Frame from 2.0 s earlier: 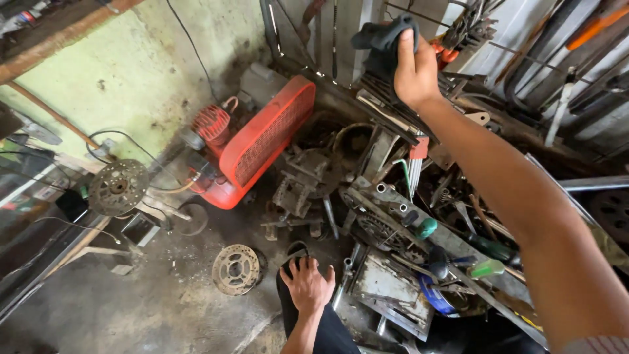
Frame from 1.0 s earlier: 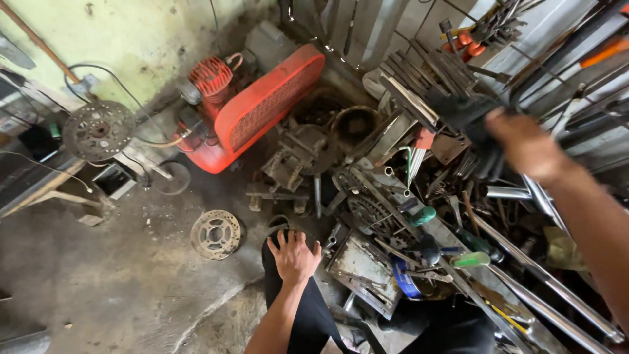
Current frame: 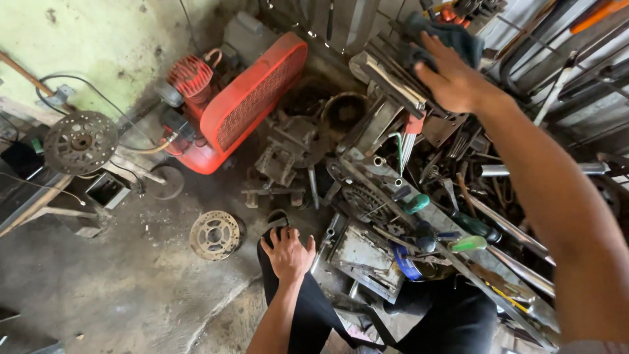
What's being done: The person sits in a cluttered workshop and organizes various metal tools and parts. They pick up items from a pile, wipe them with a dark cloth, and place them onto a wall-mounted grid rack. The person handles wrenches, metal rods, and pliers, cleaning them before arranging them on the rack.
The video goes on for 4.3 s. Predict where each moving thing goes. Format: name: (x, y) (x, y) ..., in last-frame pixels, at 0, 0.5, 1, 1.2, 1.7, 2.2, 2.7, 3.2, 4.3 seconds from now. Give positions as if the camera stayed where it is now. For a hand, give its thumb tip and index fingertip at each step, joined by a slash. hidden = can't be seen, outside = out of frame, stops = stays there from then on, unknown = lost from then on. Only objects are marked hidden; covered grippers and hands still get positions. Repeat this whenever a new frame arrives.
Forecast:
dark cloth: (444, 41) (558, 33) (452, 63) (449, 65) (450, 47) (469, 56) (473, 61) (470, 36) hidden
right hand: (416, 68)/(426, 34) (548, 71)/(544, 46) (460, 37)/(466, 36) (452, 48)/(466, 57) (474, 24)/(477, 56) (488, 49)/(496, 46) (489, 69)/(499, 57) (519, 16)/(531, 3) unknown

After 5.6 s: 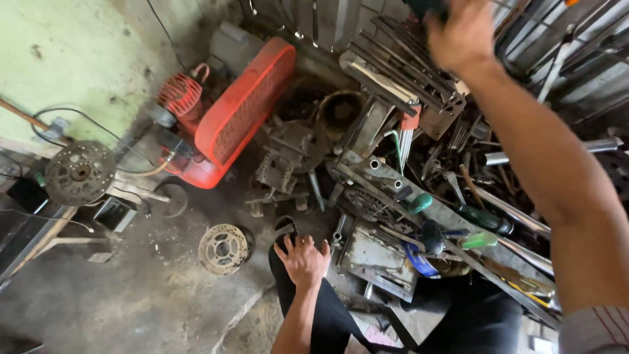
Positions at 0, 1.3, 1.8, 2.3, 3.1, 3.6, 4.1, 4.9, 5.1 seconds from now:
dark cloth: (427, 8) (382, 77) (421, 35) (378, 81) (463, 23) (416, 21) outside outside (448, 8)
right hand: (426, 20)/outside (390, 87)/(378, 71) (419, 45)/(417, 22) (384, 98)/(373, 86) (457, 30)/(452, 3) (418, 45)/(414, 24) (438, 2)/outside outside (460, 4)/outside

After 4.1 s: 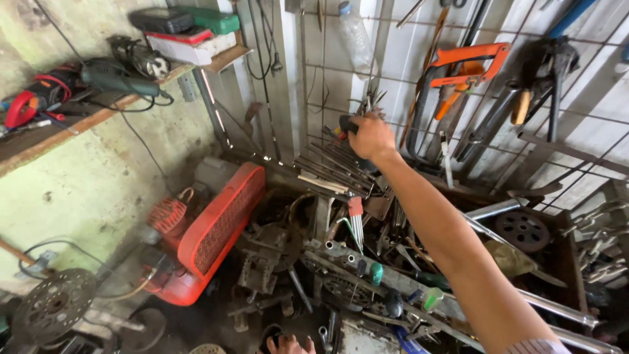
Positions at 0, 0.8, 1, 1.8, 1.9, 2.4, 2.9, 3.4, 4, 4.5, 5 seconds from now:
dark cloth: (352, 128) (380, 108) (359, 138) (366, 157) (368, 156) (346, 122) (332, 134) (313, 159) (449, 218) outside outside
left hand: (306, 342)/(293, 346) (307, 335)/(289, 339) (305, 335)/(287, 339) (304, 336)/(287, 341) (304, 336)/(289, 344) (307, 334)/(289, 339) (308, 330)/(290, 339) (307, 330)/(288, 340) (309, 332)/(290, 336) outside outside
right hand: (352, 135)/(350, 121) (389, 105)/(392, 92) (366, 135)/(356, 125) (352, 147)/(351, 140) (354, 149)/(352, 141) (347, 133)/(350, 126) (330, 141)/(331, 133) (310, 170)/(308, 163) (457, 192)/(419, 171) outside/(407, 343) (398, 351)/(387, 346)

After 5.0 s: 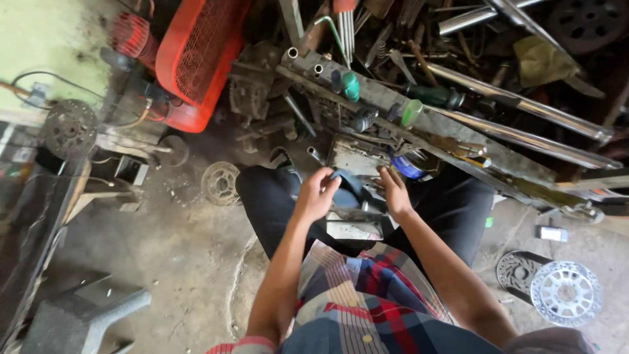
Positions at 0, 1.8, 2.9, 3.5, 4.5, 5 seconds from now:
dark cloth: (344, 189) (323, 153) stops
orange-handled cutting pliers: outside outside outside outside outside (264, 174)
left hand: (338, 177)/(336, 178) outside outside outside outside (237, 157)/(259, 146)

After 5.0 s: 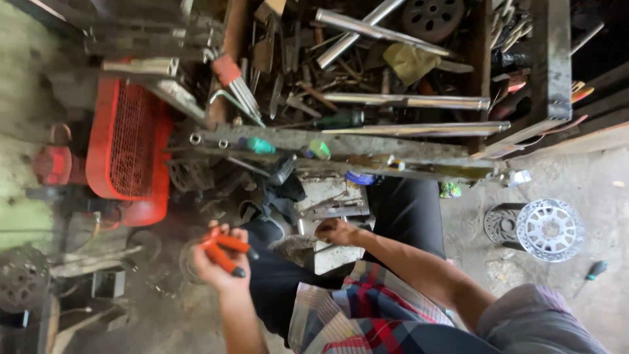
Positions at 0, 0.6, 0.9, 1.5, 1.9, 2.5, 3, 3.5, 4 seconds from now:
dark cloth: (284, 197) (284, 197) (284, 197) (284, 197) (283, 209) (304, 230) (284, 235) (306, 232) (314, 246)
orange-handled cutting pliers: (224, 251) (252, 242) (251, 238) (261, 239) (262, 236) (275, 238) (278, 244) (292, 236) (293, 238)
left hand: (193, 245)/(213, 224) (264, 243)/(251, 224) (263, 242)/(252, 220) (273, 244)/(267, 220) (276, 245)/(269, 221) (289, 243)/(281, 228) (296, 247)/(287, 236) (306, 235)/(294, 232) (305, 236)/(295, 236)
right hand: (317, 235)/(315, 234) (327, 229)/(332, 226) (299, 211)/(298, 208) (272, 189)/(276, 176) (278, 200)/(281, 190) (325, 208)/(321, 208) (305, 243)/(295, 237) (306, 238)/(307, 214) (306, 241)/(299, 229)

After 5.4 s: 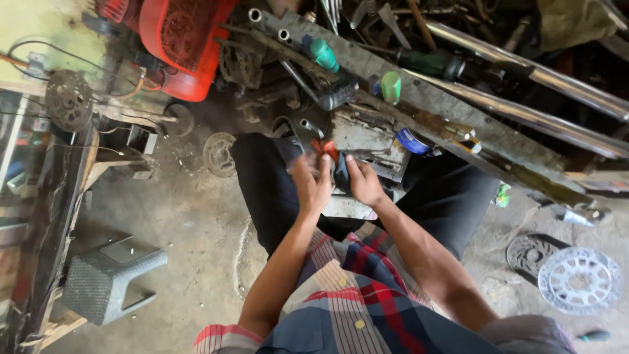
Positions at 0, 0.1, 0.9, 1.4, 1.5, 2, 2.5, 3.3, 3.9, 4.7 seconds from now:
dark cloth: (341, 172) (341, 169) (347, 147) (340, 161) (341, 160) (342, 173) (346, 186) (353, 163) (327, 160) (340, 180)
orange-handled cutting pliers: (325, 149) (324, 145) (310, 162) (322, 171) (322, 170) (332, 169) (343, 167) (325, 156) (315, 154) (332, 154)
left hand: (326, 158)/(314, 153) (330, 159)/(326, 158) (303, 165)/(312, 161) (316, 165)/(327, 176) (316, 164)/(328, 174) (326, 165)/(332, 180) (327, 164)/(340, 171) (307, 160)/(313, 174) (329, 168)/(323, 167) (320, 161)/(328, 170)
right hand: (349, 157)/(339, 169) (346, 157)/(342, 169) (371, 156)/(365, 170) (343, 169)/(338, 157) (342, 170)/(340, 156) (346, 162)/(341, 169) (369, 150)/(341, 161) (373, 139)/(354, 149) (353, 166)/(334, 141) (335, 169)/(331, 168)

